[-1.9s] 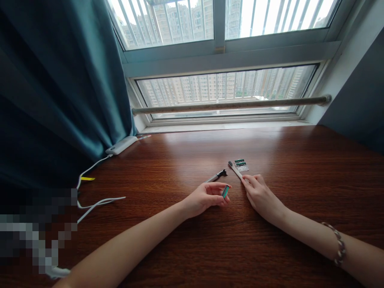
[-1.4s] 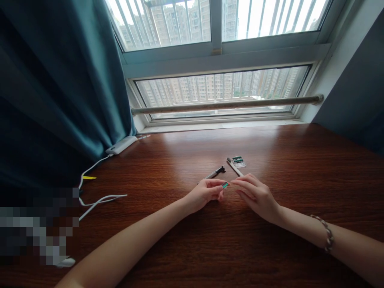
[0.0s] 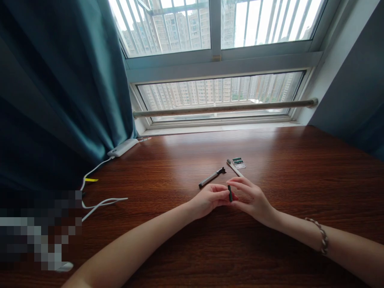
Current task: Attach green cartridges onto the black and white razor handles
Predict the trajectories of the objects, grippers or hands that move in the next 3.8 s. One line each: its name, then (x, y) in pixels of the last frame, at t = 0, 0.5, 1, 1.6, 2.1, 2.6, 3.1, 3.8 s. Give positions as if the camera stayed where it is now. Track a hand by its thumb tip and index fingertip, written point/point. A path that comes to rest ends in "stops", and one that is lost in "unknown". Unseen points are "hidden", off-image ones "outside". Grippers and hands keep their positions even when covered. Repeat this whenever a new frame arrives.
green razor cartridge: (230, 193) (230, 194) (234, 188) (232, 147) (226, 160) stops
black and white razor handle: (212, 178) (212, 178) (212, 178) (214, 162) (217, 177) (217, 179) stops
left hand: (229, 192)/(234, 196) (229, 194)/(234, 197) (214, 179)/(210, 178) (220, 167)/(217, 160) (217, 165)/(226, 175) (219, 168)/(225, 179) (219, 168)/(225, 182) (220, 168)/(225, 182)
right hand: (233, 202)/(228, 185) (232, 204)/(230, 187) (236, 195)/(236, 184) (236, 151)/(232, 146) (230, 166)/(225, 156) (231, 165)/(223, 158) stops

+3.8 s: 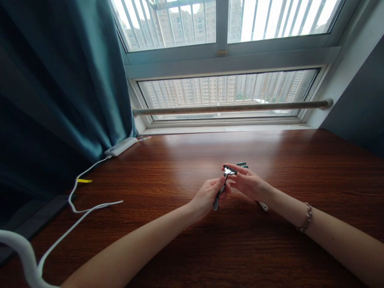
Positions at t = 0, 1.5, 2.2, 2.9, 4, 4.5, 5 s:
green razor cartridge: (230, 170) (231, 171) (222, 165) (219, 166) (220, 165) (220, 166) (223, 167)
black and white razor handle: (221, 190) (221, 192) (216, 188) stops
clear plastic cartridge case: (242, 166) (242, 166) (242, 166) (244, 169) (302, 165) stops
left hand: (224, 176)/(229, 193) (225, 179)/(229, 194) (217, 172)/(220, 183) (215, 171)/(219, 181) (217, 171)/(219, 179) (217, 171)/(220, 179) (220, 173)/(222, 181)
right hand: (236, 175)/(227, 166) (237, 177)/(227, 164) (245, 159)/(239, 149) (249, 174)/(242, 156) (310, 171)/(301, 151) (311, 172)/(301, 153) (271, 173)/(269, 173)

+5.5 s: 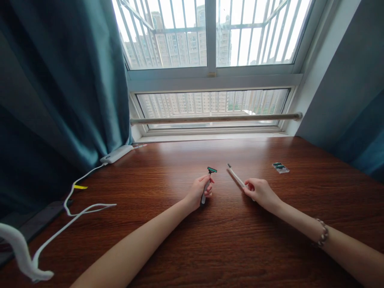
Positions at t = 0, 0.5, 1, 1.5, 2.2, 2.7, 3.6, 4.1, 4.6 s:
green razor cartridge: (212, 170) (212, 169) (212, 169) (211, 168) (241, 155) (262, 159) (265, 161) stops
black and white razor handle: (206, 187) (207, 188) (206, 188) (206, 187) (243, 172) (266, 174) (271, 171) stops
white toothbrush: (241, 183) (276, 173) (280, 174) (282, 174) (282, 172) stops
left hand: (211, 175)/(213, 182) (211, 174)/(214, 181) (211, 174)/(213, 181) (210, 174)/(213, 181) (244, 161)/(245, 164) (264, 163)/(265, 167) (276, 172)/(280, 173) unknown
right hand: (245, 187)/(246, 189) (278, 178)/(280, 179) (282, 179)/(283, 180) (284, 179)/(285, 179) (276, 174)/(275, 172) (271, 183)/(268, 180) (278, 179)/(279, 182) (280, 178)/(279, 177) (280, 178)/(279, 176)

